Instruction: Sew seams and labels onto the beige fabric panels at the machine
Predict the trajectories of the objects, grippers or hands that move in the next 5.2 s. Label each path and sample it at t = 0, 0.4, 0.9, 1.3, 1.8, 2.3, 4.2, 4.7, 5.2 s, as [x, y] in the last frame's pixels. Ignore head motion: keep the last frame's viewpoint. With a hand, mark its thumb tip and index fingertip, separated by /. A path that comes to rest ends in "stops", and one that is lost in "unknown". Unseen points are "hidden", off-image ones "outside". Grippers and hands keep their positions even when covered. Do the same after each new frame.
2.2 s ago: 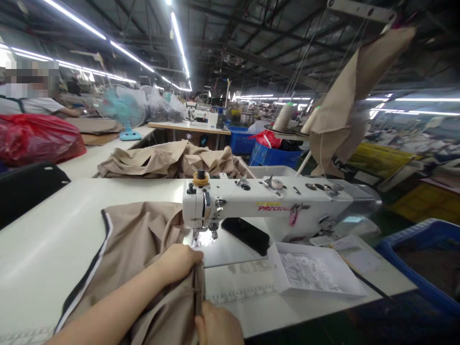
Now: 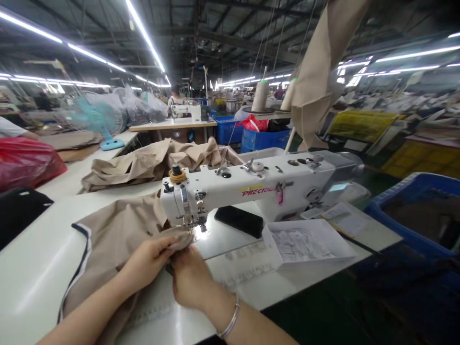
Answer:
beige fabric panel with dark trim: [122, 251] [126, 256] [125, 250] [126, 252] [127, 250] [131, 239] [43, 307] [39, 337] [49, 335]
left hand: [176, 250]/[186, 249] [179, 290]/[197, 281] [186, 251]/[184, 260] [186, 254]/[190, 255] [187, 267]/[196, 258] [184, 250]/[193, 248] outside unknown
right hand: [172, 283]/[170, 258] [192, 305]/[185, 298] [200, 298]/[189, 284] [198, 298]/[188, 280] [203, 277]/[190, 268] [201, 254]/[191, 244] [184, 274]/[172, 263] [166, 296]/[157, 295] [165, 299]/[165, 299]

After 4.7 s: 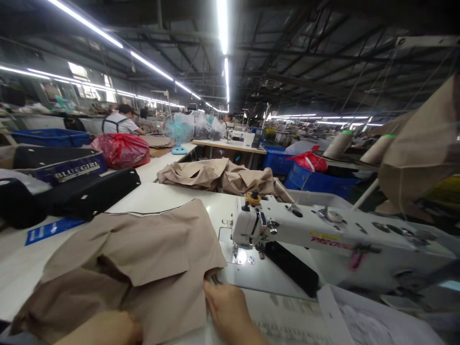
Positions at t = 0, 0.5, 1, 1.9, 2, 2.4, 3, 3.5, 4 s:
beige fabric panel with dark trim: [133, 273] [139, 275] [140, 275] [152, 280] [152, 280] [149, 278] [172, 267] [168, 257] [174, 248]
right hand: [211, 297]/[203, 291] [210, 300]/[208, 300] [210, 302]/[206, 307] [213, 303]/[221, 330] [213, 305]/[220, 330] [210, 327]/[202, 289] [242, 320]/[243, 320] [235, 302]/[234, 277] [236, 294]/[237, 271]

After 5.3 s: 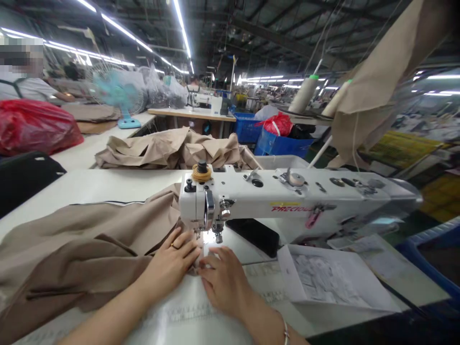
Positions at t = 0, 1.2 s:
beige fabric panel with dark trim: [101, 251] [110, 226]
left hand: [195, 265]/[203, 258] [189, 238]/[197, 240]
right hand: [205, 278]/[196, 276] [207, 262]/[201, 244]

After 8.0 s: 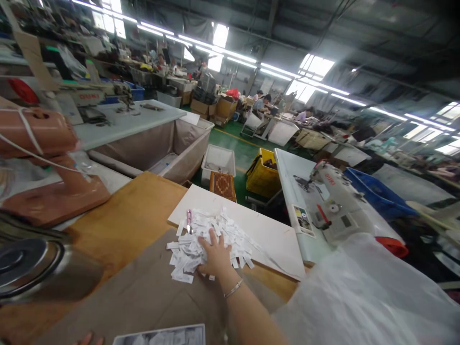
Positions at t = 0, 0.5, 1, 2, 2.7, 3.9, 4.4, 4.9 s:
shallow white label box: [162, 337] [162, 337] [162, 337] [162, 337] [162, 337] [162, 337] outside outside
large bunch of white labels: [201, 253] [203, 249] [206, 261] outside outside outside outside outside
right hand: [200, 273]/[199, 238] [217, 247]/[204, 240] [234, 263]/[210, 253] [224, 328]/[176, 327] outside outside/[177, 342] outside/[199, 317] outside/[161, 344]

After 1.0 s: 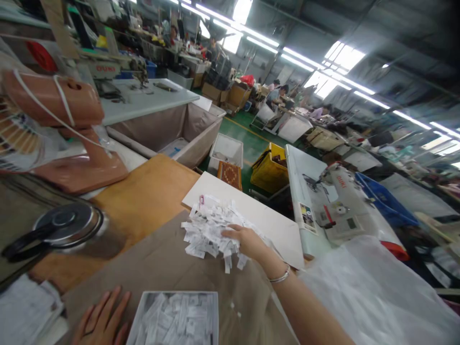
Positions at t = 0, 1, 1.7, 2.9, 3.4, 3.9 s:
shallow white label box: [176, 319] [176, 319] [176, 319] [176, 319] [176, 309] [165, 315]
large bunch of white labels: [219, 240] [213, 304] [169, 332] [188, 306] [179, 304] [162, 315]
left hand: [125, 323]/[130, 296] [123, 324]/[129, 296] outside/[175, 292] [189, 339]/[192, 300] [164, 326]/[175, 324] [138, 340]/[152, 307]
right hand: [245, 244]/[223, 234] [242, 293]/[200, 288] outside/[153, 321] [204, 309]/[195, 300] [202, 316]/[213, 283] [187, 324]/[184, 299]

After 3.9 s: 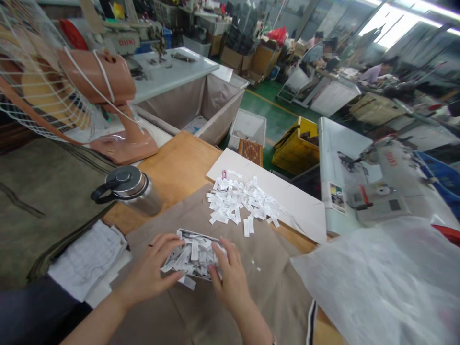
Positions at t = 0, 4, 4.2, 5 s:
right hand: [214, 265]/[211, 248] [263, 208]/[257, 204] [237, 210]/[235, 200] [231, 205]/[222, 204]

